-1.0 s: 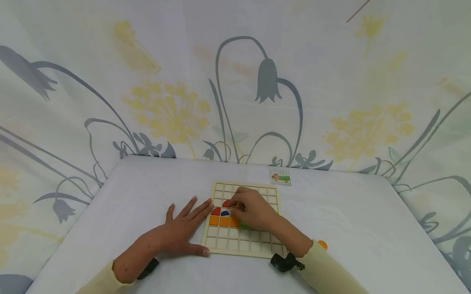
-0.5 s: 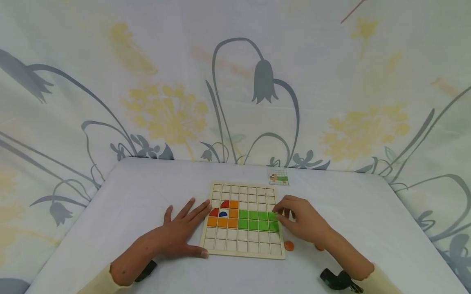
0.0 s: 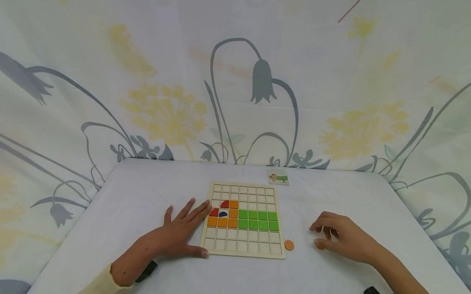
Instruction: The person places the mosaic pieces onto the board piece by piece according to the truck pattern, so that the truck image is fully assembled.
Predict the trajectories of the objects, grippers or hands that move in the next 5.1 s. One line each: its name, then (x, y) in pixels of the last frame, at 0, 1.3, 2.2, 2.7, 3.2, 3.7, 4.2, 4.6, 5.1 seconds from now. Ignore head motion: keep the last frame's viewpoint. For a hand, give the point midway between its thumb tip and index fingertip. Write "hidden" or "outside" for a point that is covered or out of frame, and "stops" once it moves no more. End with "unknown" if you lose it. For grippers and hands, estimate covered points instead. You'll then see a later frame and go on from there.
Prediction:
orange round mosaic piece: (319, 245) (299, 236) (263, 233) (263, 236) (264, 237) (264, 236) (264, 236) (264, 236) hidden
orange round mosaic piece: (289, 245) (289, 245) (289, 245) (289, 245) (289, 245) (289, 245) (290, 246) (283, 241) (247, 228)
right hand: (312, 236) (298, 233) (265, 231) (264, 235) (265, 234) (282, 235) (288, 245) (282, 238) (248, 226)

